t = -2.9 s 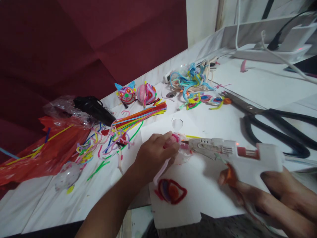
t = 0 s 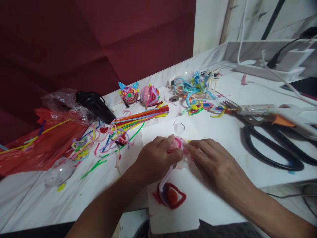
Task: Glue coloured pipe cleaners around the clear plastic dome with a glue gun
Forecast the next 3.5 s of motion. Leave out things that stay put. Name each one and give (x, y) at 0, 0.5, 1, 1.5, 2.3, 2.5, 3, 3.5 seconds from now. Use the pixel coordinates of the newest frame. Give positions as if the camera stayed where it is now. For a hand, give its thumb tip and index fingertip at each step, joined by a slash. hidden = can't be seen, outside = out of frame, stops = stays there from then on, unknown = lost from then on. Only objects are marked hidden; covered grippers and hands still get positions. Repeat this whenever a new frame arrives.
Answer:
pale pink pipe cleaner: (166, 177) (165, 176) (178, 171) (191, 170) (180, 171) stops
white paper sheet: (191, 182) (191, 182) (186, 177) (191, 177) (194, 174) stops
red eye-shaped pipe cleaner ornament: (171, 195) (171, 195) (175, 197) (198, 199) (195, 200) stops
left hand: (175, 155)/(177, 153) (175, 157)/(179, 154) (173, 159)/(175, 142) (182, 161)/(176, 144) (180, 156)/(182, 140) (181, 154)/(181, 140) (186, 155)/(187, 143) (186, 156)/(187, 144)
right hand: (194, 156)/(184, 149) (195, 157)/(183, 151) (190, 157)/(182, 149) (193, 157)/(185, 148) (188, 167)/(181, 155) (189, 165)/(181, 155) (195, 169)/(183, 159) (195, 172)/(180, 159)

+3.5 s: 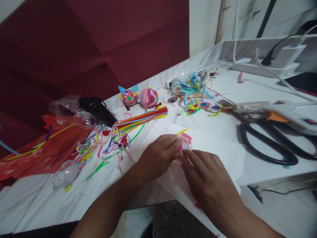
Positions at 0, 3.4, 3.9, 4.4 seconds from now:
white hot glue gun: (276, 111) hidden hidden (238, 162)
pale pink pipe cleaner: (177, 169) (191, 163) stops
left hand: (183, 154)/(184, 143) (180, 160)/(186, 151) (181, 161)/(184, 146) (174, 156)/(181, 144)

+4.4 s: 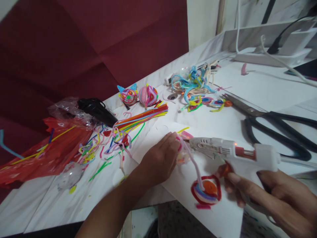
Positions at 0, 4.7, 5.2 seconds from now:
white hot glue gun: (243, 161) (300, 117) (288, 111)
pale pink pipe cleaner: (194, 163) (199, 158) (202, 161)
left hand: (175, 156)/(182, 143) (169, 154)/(179, 137) (171, 155)/(179, 138)
right hand: (230, 178)/(252, 203) (281, 129)/(295, 150) unknown

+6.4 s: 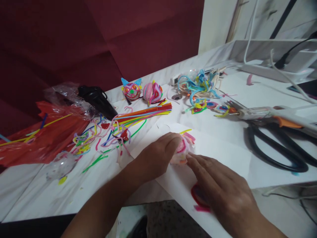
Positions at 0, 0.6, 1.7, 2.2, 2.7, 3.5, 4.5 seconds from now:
clear plastic dome with pink rings: (181, 150) (177, 152) (184, 145) (185, 144) (184, 146) (183, 147) (181, 147)
pale pink pipe cleaner: (191, 147) (189, 148) (194, 140) (195, 139) (193, 139) (192, 143) (192, 144)
white paper sheet: (192, 171) (192, 171) (201, 161) stops
red eye-shaped pipe cleaner ornament: (199, 195) (199, 195) (228, 165) (222, 153) stops
left hand: (176, 150)/(184, 143) (174, 151)/(184, 145) (185, 149)/(184, 139) (187, 155)/(186, 140) (185, 153)/(184, 139) (180, 152)/(183, 139) (176, 151)/(183, 139)
right hand: (202, 175)/(191, 159) (199, 177)/(185, 160) (196, 169)/(187, 155) (197, 166)/(190, 147) (201, 167)/(199, 144) (205, 162)/(194, 149) (203, 166)/(196, 150)

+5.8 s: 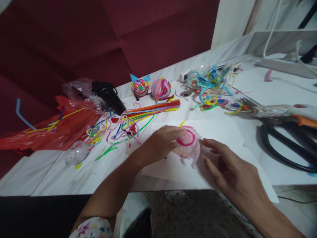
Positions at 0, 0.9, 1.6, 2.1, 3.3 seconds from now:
pale pink pipe cleaner: (198, 151) (201, 143) (192, 149) (190, 150) (200, 140)
left hand: (180, 142)/(188, 134) (189, 147)/(197, 136) (187, 151)/(182, 125) (179, 149)/(180, 129) (186, 144)/(196, 138)
right hand: (206, 157)/(203, 142) (206, 160)/(201, 149) (196, 153)/(188, 137) (193, 157)/(190, 142) (230, 151)/(221, 134)

